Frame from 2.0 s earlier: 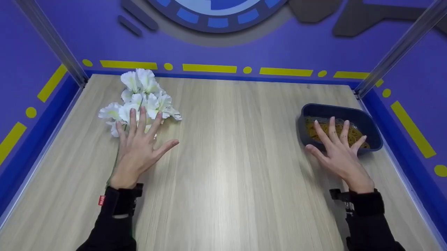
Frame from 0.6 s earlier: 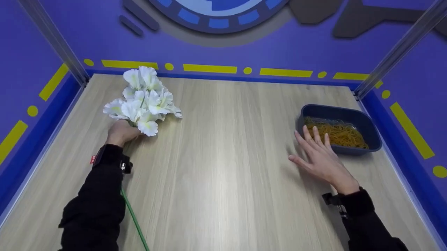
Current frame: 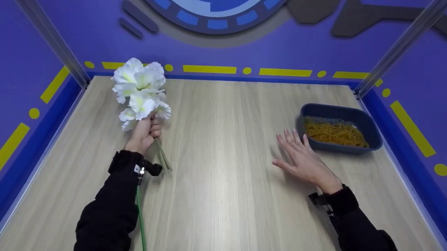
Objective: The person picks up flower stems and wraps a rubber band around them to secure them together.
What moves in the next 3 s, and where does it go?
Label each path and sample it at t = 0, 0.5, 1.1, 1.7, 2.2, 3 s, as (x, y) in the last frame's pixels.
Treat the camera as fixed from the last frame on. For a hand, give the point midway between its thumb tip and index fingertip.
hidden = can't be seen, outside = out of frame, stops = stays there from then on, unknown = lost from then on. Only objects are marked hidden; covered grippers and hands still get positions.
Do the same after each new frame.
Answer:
bunch of white flowers with green stems: (143, 106) (163, 112) (188, 121) (182, 121) (161, 119) (157, 118)
left hand: (158, 117) (190, 122) (218, 137) (211, 135) (195, 130) (192, 129)
right hand: (278, 151) (244, 160) (239, 172) (239, 174) (258, 157) (322, 141)

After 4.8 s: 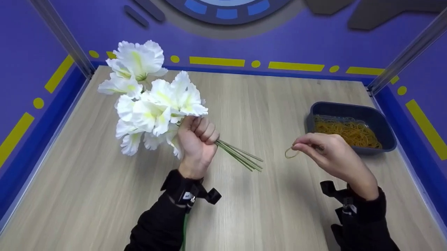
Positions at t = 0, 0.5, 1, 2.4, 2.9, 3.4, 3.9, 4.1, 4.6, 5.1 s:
bunch of white flowers with green stems: (162, 114) (162, 115) (169, 113) (192, 120) (188, 119) (182, 117) (187, 120) (186, 122) (165, 124) (162, 124)
yellow rubber band: (291, 153) (272, 166) (271, 163) (256, 162) (253, 162) (253, 163) (251, 166) (251, 165) (238, 164) (238, 168)
left hand: (198, 126) (198, 126) (203, 125) (222, 139) (220, 138) (217, 137) (221, 140) (221, 142) (204, 140) (204, 138)
right hand: (297, 150) (282, 164) (277, 162) (263, 158) (262, 157) (259, 162) (254, 161) (251, 160) (233, 186) (243, 189)

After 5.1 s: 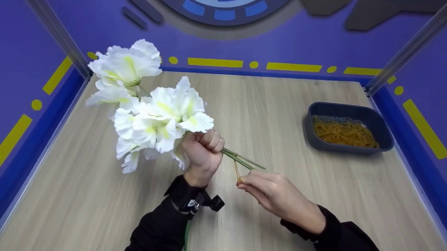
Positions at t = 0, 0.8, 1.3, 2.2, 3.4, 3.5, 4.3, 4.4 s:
bunch of white flowers with green stems: (161, 124) (193, 122) (182, 126) (159, 126) (182, 123) (182, 123) (158, 127) (153, 127)
yellow rubber band: (237, 167) (256, 166) (250, 164) (232, 163) (252, 165) (251, 168) (235, 162) (232, 161)
left hand: (203, 138) (224, 145) (216, 144) (197, 139) (217, 145) (216, 146) (198, 138) (194, 136)
right hand: (242, 189) (267, 153) (252, 156) (231, 193) (265, 155) (262, 155) (231, 178) (227, 183)

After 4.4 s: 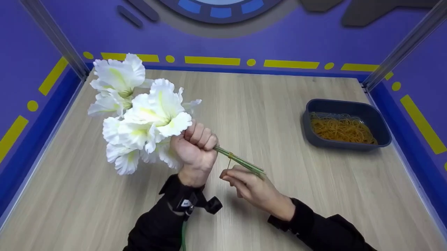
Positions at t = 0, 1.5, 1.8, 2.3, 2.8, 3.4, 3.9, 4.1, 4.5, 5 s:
bunch of white flowers with green stems: (150, 125) (147, 121) (146, 121) (144, 121) (141, 120) (144, 118) (156, 116) (163, 116) (183, 119) (177, 117)
yellow rubber band: (230, 159) (232, 157) (234, 157) (234, 157) (235, 157) (236, 159) (237, 161) (238, 163) (247, 172) (244, 169)
left hand: (192, 134) (184, 132) (183, 132) (182, 133) (180, 131) (184, 131) (192, 133) (199, 135) (215, 142) (210, 138)
right hand: (226, 181) (250, 176) (259, 173) (261, 174) (266, 175) (267, 174) (264, 171) (260, 172) (254, 170) (253, 169)

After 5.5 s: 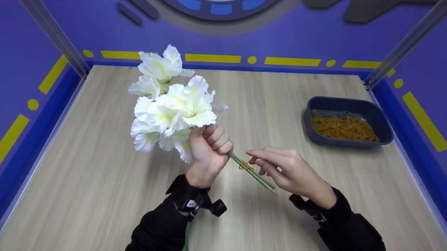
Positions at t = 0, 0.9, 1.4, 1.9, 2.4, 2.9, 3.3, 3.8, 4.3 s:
bunch of white flowers with green stems: (177, 115) (191, 113) (206, 111) (217, 102) (241, 94) (240, 113) (239, 123) stops
left hand: (211, 135) (220, 134) (229, 134) (241, 129) (249, 136) (242, 147) (239, 152) stops
right hand: (254, 162) (245, 174) (244, 185) (249, 176) (246, 167) (244, 171) (241, 175) (242, 180) (244, 179)

